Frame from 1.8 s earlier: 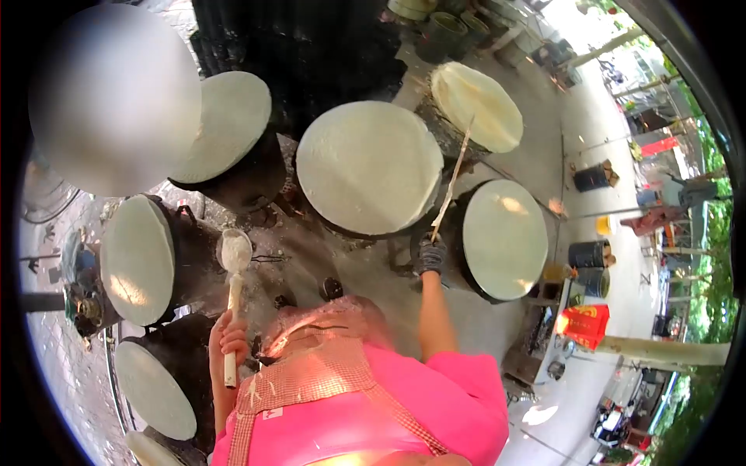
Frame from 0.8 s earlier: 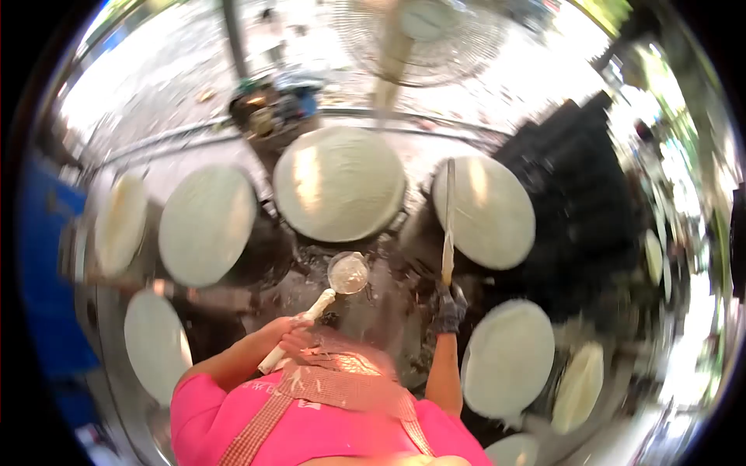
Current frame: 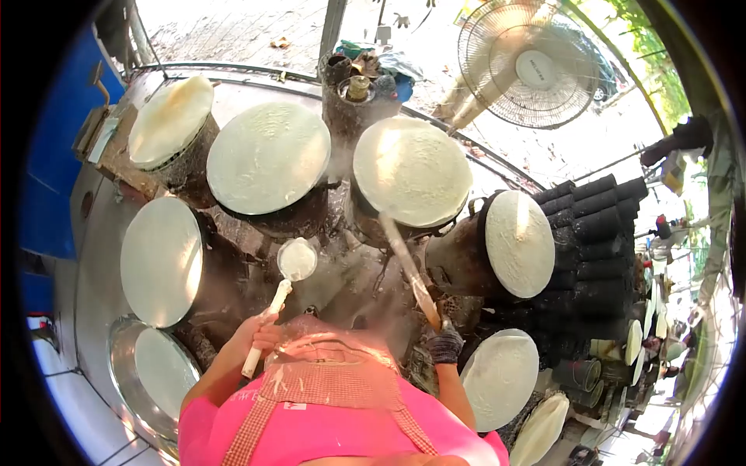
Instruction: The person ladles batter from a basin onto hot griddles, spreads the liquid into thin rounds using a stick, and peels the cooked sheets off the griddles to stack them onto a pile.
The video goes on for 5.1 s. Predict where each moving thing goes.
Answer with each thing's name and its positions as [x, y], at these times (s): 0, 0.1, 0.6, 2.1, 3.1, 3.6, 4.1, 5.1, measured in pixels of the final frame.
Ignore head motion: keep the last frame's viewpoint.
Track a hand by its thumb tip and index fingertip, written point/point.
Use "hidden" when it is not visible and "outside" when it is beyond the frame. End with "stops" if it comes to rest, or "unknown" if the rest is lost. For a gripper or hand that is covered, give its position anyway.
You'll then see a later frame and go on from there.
batter-coated ladle: [281, 294] [276, 296] [295, 310] [161, 363] [173, 428] [178, 423] hidden [318, 268]
long flat wooden spreading stick: [410, 270] [399, 279] [370, 200] hidden [163, 379] [184, 382] hidden [395, 288]
thin round cooked crepe: [411, 171] [411, 171] [412, 169] [162, 115] [169, 119] stops
left hand: [272, 314]/[281, 309] [268, 315]/[277, 310] [291, 331]/[301, 321] [173, 378]/[177, 388] [175, 427]/[181, 430] [177, 421]/[180, 424] unknown
right hand: [433, 327]/[441, 324] [432, 323]/[439, 320] [438, 195]/[439, 191] [189, 95]/[191, 96] [154, 354]/[153, 345] [189, 372]/[189, 359] [97, 404]/[95, 397] [440, 340]/[443, 336]

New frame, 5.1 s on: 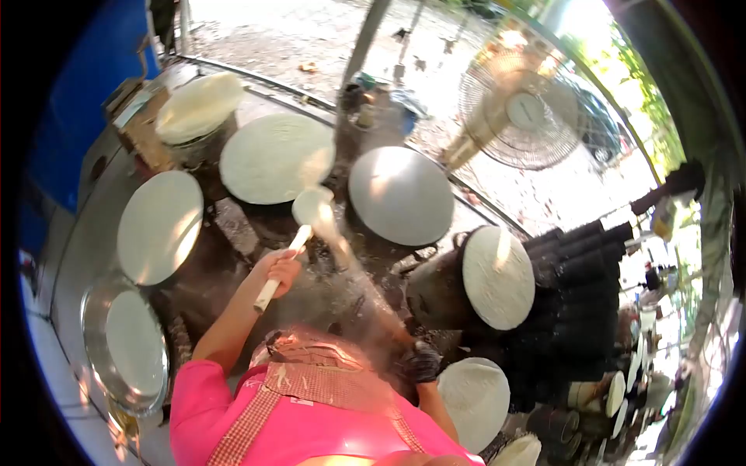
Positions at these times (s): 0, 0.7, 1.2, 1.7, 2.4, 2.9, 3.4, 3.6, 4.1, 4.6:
batter-coated ladle: [298, 240] [396, 164] [347, 181] [327, 192] [325, 204] [304, 223] [284, 238] [281, 247] [262, 254] [230, 256]
long flat wooden spreading stick: [367, 288] [462, 200] [432, 201] [410, 207] [414, 184] [400, 199] [403, 194] [393, 194] [403, 224] [360, 236]
left hand: [290, 250]/[303, 250] [387, 177]/[398, 162] [323, 199]/[336, 180] [304, 213]/[316, 192] [314, 228]/[314, 205] [301, 256]/[297, 234] [286, 270]/[278, 248] [285, 280]/[275, 258] [265, 287]/[257, 265] [222, 286]/[223, 263]
right hand: [403, 345]/[407, 343] [439, 252]/[434, 252] [432, 230]/[431, 230] [413, 239]/[416, 239] [441, 221]/[435, 225] [435, 229]/[430, 226] [440, 218]/[435, 217] [434, 219]/[432, 220] [456, 246]/[454, 248] [358, 273]/[364, 273]

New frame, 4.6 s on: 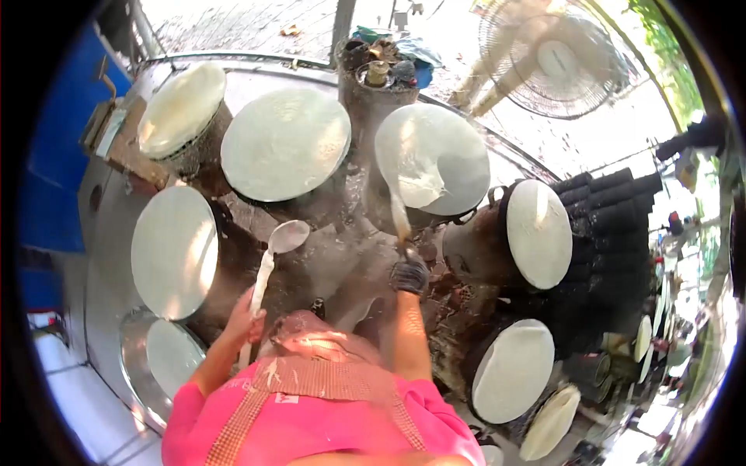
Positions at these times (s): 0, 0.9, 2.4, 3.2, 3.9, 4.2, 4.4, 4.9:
batter-coated ladle: [263, 277] [281, 289] [305, 258] [396, 175] [394, 269] [411, 345] [422, 359] [433, 320]
long flat wooden spreading stick: [400, 216] [462, 201] [449, 201] [463, 222] [444, 262] [462, 339] [487, 350] [538, 351]
left hand: [265, 315]/[258, 286] [273, 326]/[284, 307] [296, 277]/[293, 284] [400, 190]/[400, 193] [381, 281]/[364, 287] [399, 347]/[389, 352] [410, 361]/[403, 365] [419, 322]/[412, 322]
right hand: [404, 257]/[410, 254] [449, 246]/[447, 247] [453, 239]/[452, 232] [464, 253]/[466, 259] [431, 330]/[439, 327] [446, 395]/[458, 392] [472, 399]/[486, 396] [521, 403]/[525, 405]

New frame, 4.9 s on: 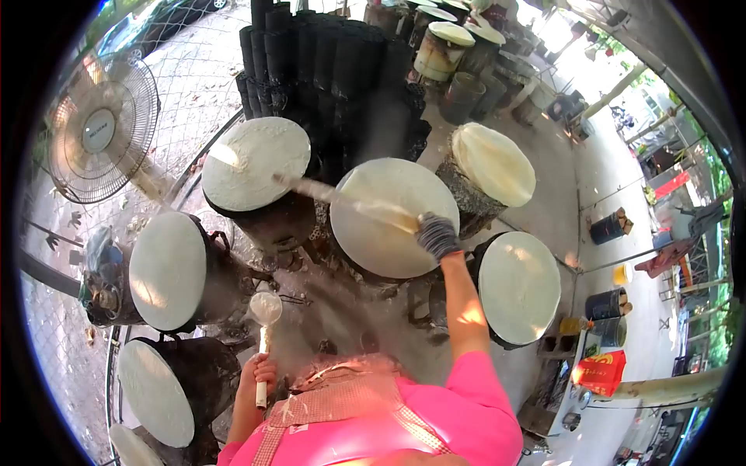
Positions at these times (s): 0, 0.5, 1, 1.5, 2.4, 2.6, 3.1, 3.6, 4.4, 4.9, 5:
batter-coated ladle: [263, 341] [269, 335] [333, 316] [359, 298] outside outside outside outside outside [353, 430] [368, 373]
long flat wooden spreading stick: [353, 202] [391, 92] [500, 149] [550, 185] [261, 408] outside outside outside outside [398, 372] [420, 317]
thin round cooked crepe: [394, 217] [423, 153] [501, 113] [496, 165] stops
left hand: [263, 355]/[257, 365] [271, 347]/[265, 359] [330, 331]/[329, 341] [356, 312]/[355, 325] outside outside outside outside outside [353, 436]/[360, 433] [368, 381]/[377, 378]
right hand: [417, 229]/[424, 223] [453, 138]/[462, 131] [556, 112]/[554, 118] [522, 197]/[522, 200] [306, 376]/[305, 370] outside/[310, 461] outside outside outside [456, 369]/[449, 364] [478, 337]/[483, 329]

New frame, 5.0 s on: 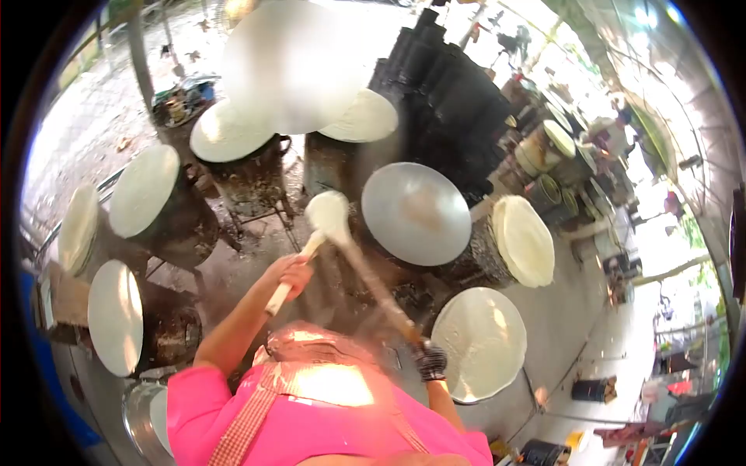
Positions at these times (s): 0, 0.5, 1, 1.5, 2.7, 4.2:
batter-coated ladle: [309, 248] [413, 192] [410, 153] [334, 186] [315, 200] [271, 234]
long flat wooden spreading stick: [379, 291] [447, 239] [448, 210] [440, 218] [433, 193] [420, 226]
left hand: [302, 256]/[311, 257] [409, 201]/[418, 184] [392, 167]/[406, 148] [307, 201]/[322, 189] [307, 223]/[310, 205] [276, 257]/[272, 253]
right hand: [413, 346]/[422, 347] [438, 282]/[439, 286] [434, 237]/[435, 243] [433, 243]/[432, 250] [449, 234]/[444, 238] [462, 243]/[462, 246]

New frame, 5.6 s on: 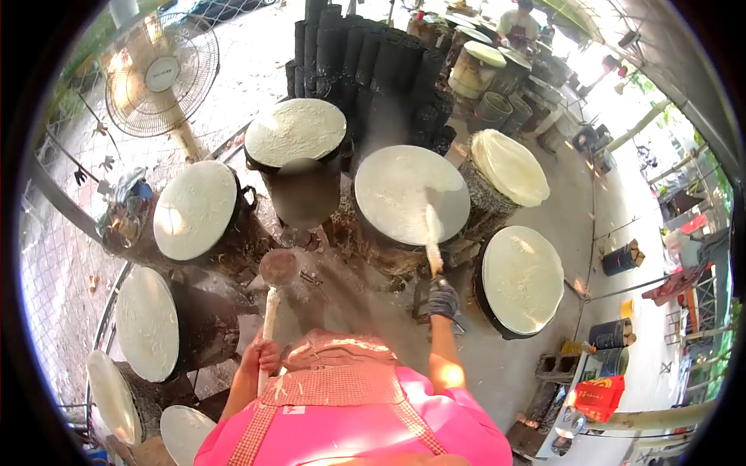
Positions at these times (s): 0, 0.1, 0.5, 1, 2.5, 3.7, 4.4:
batter-coated ladle: [270, 315] [275, 315] [301, 304] [326, 293] [394, 217] [430, 334] [405, 365]
long flat wooden spreading stick: [432, 235] [433, 227] [444, 226] [469, 202] [423, 239] [492, 364] [491, 331]
left hand: [263, 338]/[261, 348] [270, 336]/[266, 348] [293, 322]/[288, 331] [319, 319]/[314, 331] [396, 221]/[391, 229] [419, 342]/[431, 342] [398, 376]/[395, 389]
right hand: [433, 279]/[432, 282] [432, 264]/[432, 268] [445, 262]/[445, 266] [475, 216]/[469, 221] [437, 276]/[444, 280] [497, 414]/[506, 409] [541, 328]/[539, 321]

